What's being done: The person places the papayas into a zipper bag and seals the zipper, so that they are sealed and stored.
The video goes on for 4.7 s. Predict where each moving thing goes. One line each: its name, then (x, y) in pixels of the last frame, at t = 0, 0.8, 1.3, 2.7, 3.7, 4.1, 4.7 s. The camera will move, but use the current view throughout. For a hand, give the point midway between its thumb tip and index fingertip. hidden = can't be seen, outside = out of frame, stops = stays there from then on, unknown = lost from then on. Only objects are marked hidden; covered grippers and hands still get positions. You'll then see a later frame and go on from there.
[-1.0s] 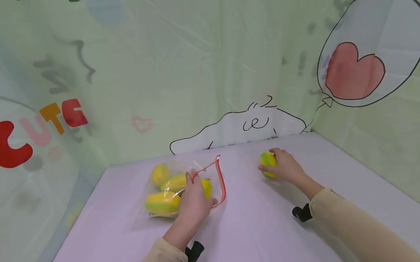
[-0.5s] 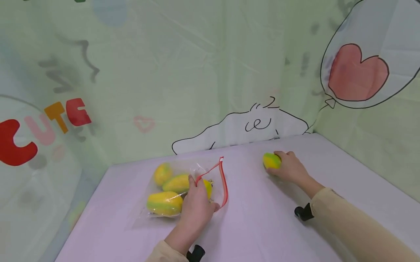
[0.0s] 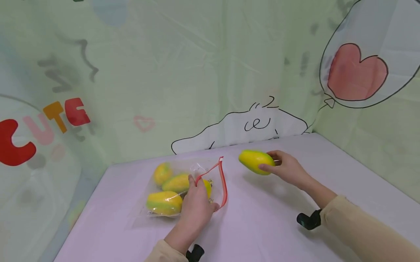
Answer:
yellow-green papaya: (256, 162) (231, 179) (218, 174) (202, 171) stops
clear bag with red zipper: (180, 191) (181, 191) (180, 191) (182, 191) (186, 201) (194, 203) (193, 201)
left hand: (220, 192) (220, 192) (222, 194) (222, 197) (244, 206) (223, 163) (228, 159)
right hand: (271, 160) (244, 177) (231, 174) (239, 161) (230, 160) stops

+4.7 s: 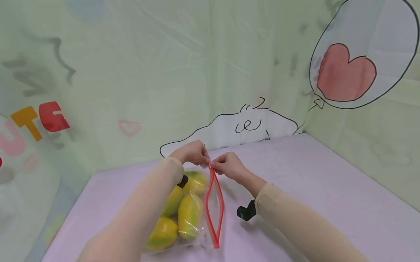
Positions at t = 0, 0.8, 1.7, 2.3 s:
left hand: (218, 163) (212, 157) (202, 153) (179, 159)
right hand: (220, 165) (221, 179) (233, 234) (239, 236)

